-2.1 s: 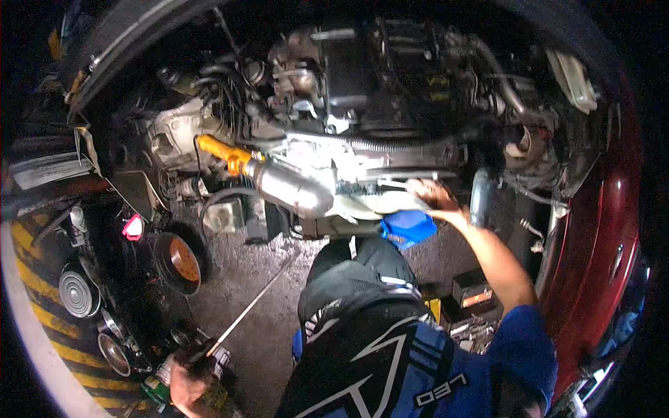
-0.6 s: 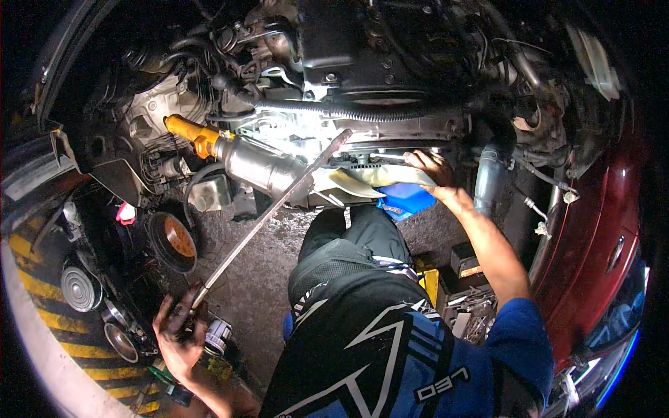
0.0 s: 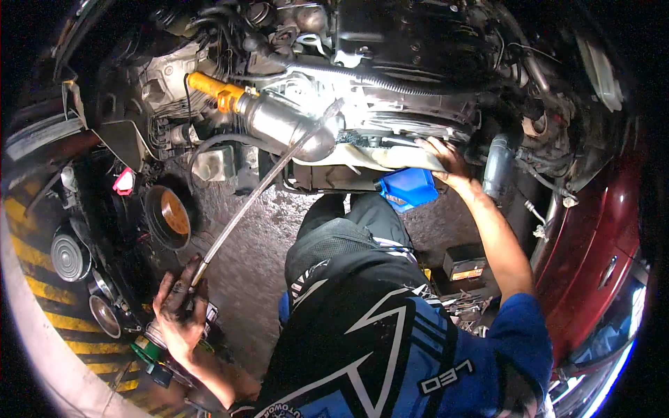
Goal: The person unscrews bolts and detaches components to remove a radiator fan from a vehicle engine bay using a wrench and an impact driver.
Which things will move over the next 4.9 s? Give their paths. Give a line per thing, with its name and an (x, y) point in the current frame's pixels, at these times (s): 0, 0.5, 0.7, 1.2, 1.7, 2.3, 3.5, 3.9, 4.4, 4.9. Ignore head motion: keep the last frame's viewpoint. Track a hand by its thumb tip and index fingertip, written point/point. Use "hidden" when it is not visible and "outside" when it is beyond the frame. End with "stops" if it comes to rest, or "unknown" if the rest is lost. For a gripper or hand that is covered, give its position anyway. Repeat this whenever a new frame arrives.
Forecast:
long screwdriver with amber handle: (246, 207) (229, 223) (236, 206) (374, 26) outside (386, 1) (396, 28) (396, 28) (396, 28) hidden
small silver wrench: (403, 142) (411, 141) (409, 141) (405, 143) (402, 143) (404, 143) (426, 149) (450, 157) (436, 253) (439, 301)
left hand: (200, 286)/(193, 261) (199, 301)/(191, 281) (196, 305)/(187, 276) (296, 87)/(284, 55) (366, 41)/(349, 17) (416, 47)/(392, 22) (336, 211)/(335, 191) (309, 214)/(307, 196) (348, 270)/(359, 264) (432, 307)/(434, 299)
right hand: (432, 177)/(422, 142) (428, 175)/(424, 144) (433, 172)/(427, 144) (429, 172)/(424, 143) (427, 176)/(427, 143) (429, 175)/(424, 145) (439, 154)/(439, 146) (466, 170)/(469, 165) (446, 275)/(447, 269) (431, 340)/(447, 335)

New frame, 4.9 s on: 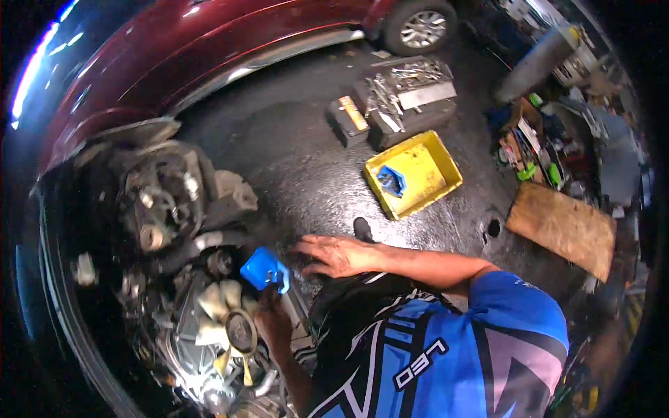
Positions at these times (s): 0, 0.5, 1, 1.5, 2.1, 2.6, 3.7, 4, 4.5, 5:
small silver wrench: (272, 282) (260, 238) (276, 176) hidden hidden hidden hidden hidden hidden (325, 68)
larger silver combination wrench: hidden hidden hidden hidden hidden hidden hidden (389, 99) (344, 103) (345, 89)
left hand: (274, 293)/(274, 285) (264, 241)/(257, 238) (280, 175)/(272, 179) (275, 184)/(272, 192) (292, 125)/(287, 129) (290, 124)/(285, 130) (283, 139)/(277, 149) (268, 179)/(265, 181) (288, 119)/(283, 124) (326, 66)/(320, 71)
right hand: (310, 270)/(300, 249) (351, 172)/(351, 167) (381, 124)/(383, 136) (385, 83)/(387, 88) (400, 87)/(403, 87) (394, 80)/(396, 84) (369, 85)/(370, 92) (385, 95)/(385, 100) (351, 102)/(350, 109) (345, 87)/(343, 93)

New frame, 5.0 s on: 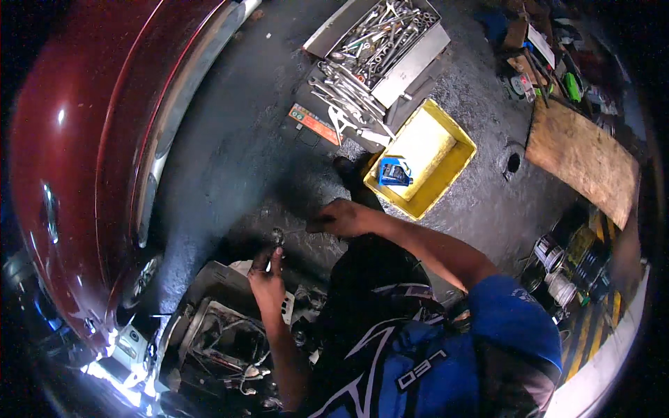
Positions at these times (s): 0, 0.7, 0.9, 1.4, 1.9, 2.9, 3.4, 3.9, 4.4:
small silver wrench: (278, 242) (310, 332) (318, 349) (332, 381) (344, 388) (326, 388) (318, 378) stops
larger silver combination wrench: (317, 219) (289, 284) (284, 324) (312, 366) (332, 391) (320, 394) (314, 378) stops
left hand: (279, 252)/(277, 253) (276, 313)/(273, 306) (284, 338)/(281, 331) (337, 383)/(332, 379) (351, 387)/(347, 386) (354, 397)/(350, 398) (354, 396)/(352, 394) (352, 389)/(349, 392) (351, 391)/(349, 391)
right hand: (317, 228)/(317, 220) (301, 280)/(296, 268) (294, 320)/(286, 309) (322, 368)/(318, 362) (340, 391)/(340, 388) (327, 392)/(325, 390) (317, 379)/(315, 377) stops

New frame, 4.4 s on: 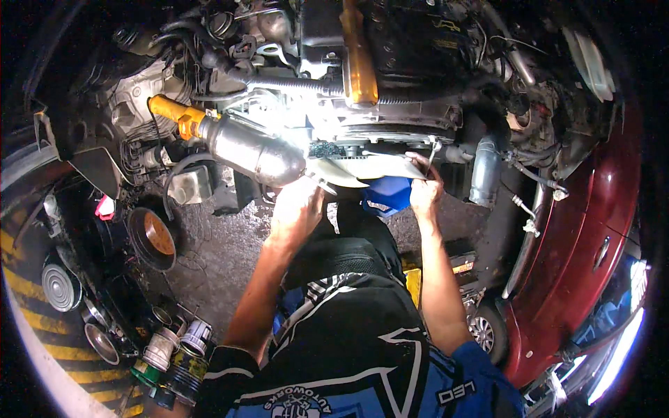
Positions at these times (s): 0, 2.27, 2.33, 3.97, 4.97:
larger silver combination wrench: (431, 160) (415, 155) (418, 155) (397, 156) (411, 163)
left hand: (319, 190)/(318, 181) (406, 207)/(412, 188) (405, 196)/(408, 182) (367, 139)/(364, 142) (378, 159)/(366, 153)
right hand: (414, 165)/(412, 156) (404, 169)/(400, 157) (403, 169)/(399, 159) (393, 174)/(393, 161) (424, 181)/(420, 172)

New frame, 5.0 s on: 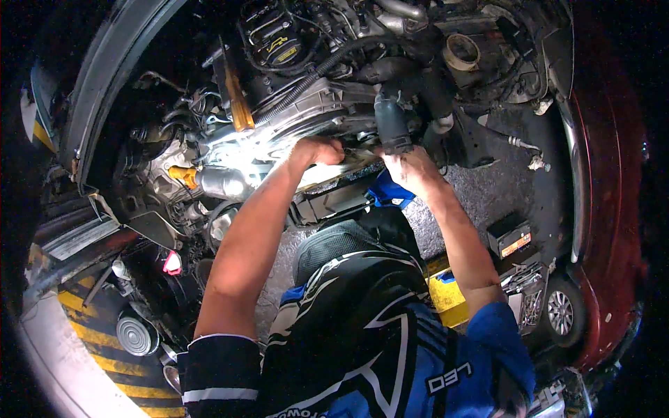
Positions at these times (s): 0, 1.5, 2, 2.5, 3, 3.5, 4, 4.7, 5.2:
small silver wrench: hidden hidden (327, 154) (332, 153) (330, 152) (328, 151) (314, 157) (315, 153) (317, 149)
larger silver combination wrench: (368, 149) (366, 147) (355, 147) (360, 146) (360, 148) (358, 149) (333, 156) (321, 160) hidden
left hand: (340, 158)/(335, 157) (338, 163)/(329, 165) (297, 213)/(294, 201) (408, 178)/(381, 135) (422, 181)/(400, 134) (420, 180)/(395, 129) (377, 195)/(346, 146) (334, 182)/(326, 151) (333, 191)/(323, 164)
right hand: (387, 160)/(381, 154) (382, 163)/(377, 142) (383, 139)/(373, 128) (390, 135)/(396, 130) (390, 145)/(396, 138) (381, 144)/(388, 135) (353, 159)/(363, 144) (325, 188)/(330, 159) (394, 154)/(390, 140)

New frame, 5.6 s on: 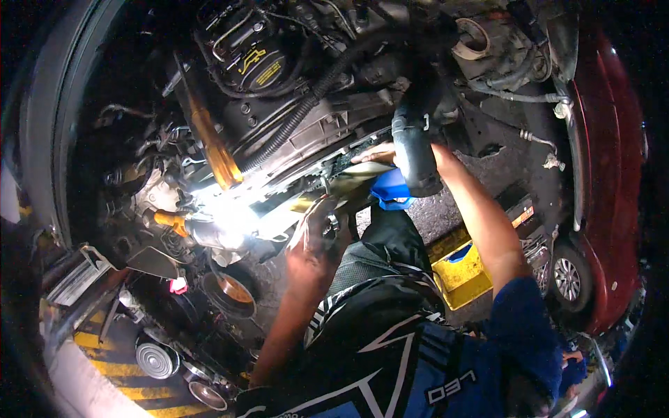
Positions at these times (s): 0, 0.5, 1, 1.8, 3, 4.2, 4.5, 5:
small silver wrench: (327, 184) (325, 182) (325, 184) (288, 201) hidden hidden hidden hidden
left hand: (347, 227)/(330, 202) (342, 226)/(328, 205) (339, 231)/(324, 203) (286, 229)/(278, 219) (319, 213)/(317, 210) (319, 192)/(307, 194) (314, 191)/(306, 190) (314, 191)/(315, 187)
right hand: (380, 164)/(366, 155) (370, 167)/(354, 164) (366, 170)/(351, 167) (362, 174)/(349, 171) (363, 174)/(351, 171) (331, 151)/(322, 149) (336, 153)/(326, 148) (367, 161)/(352, 150)

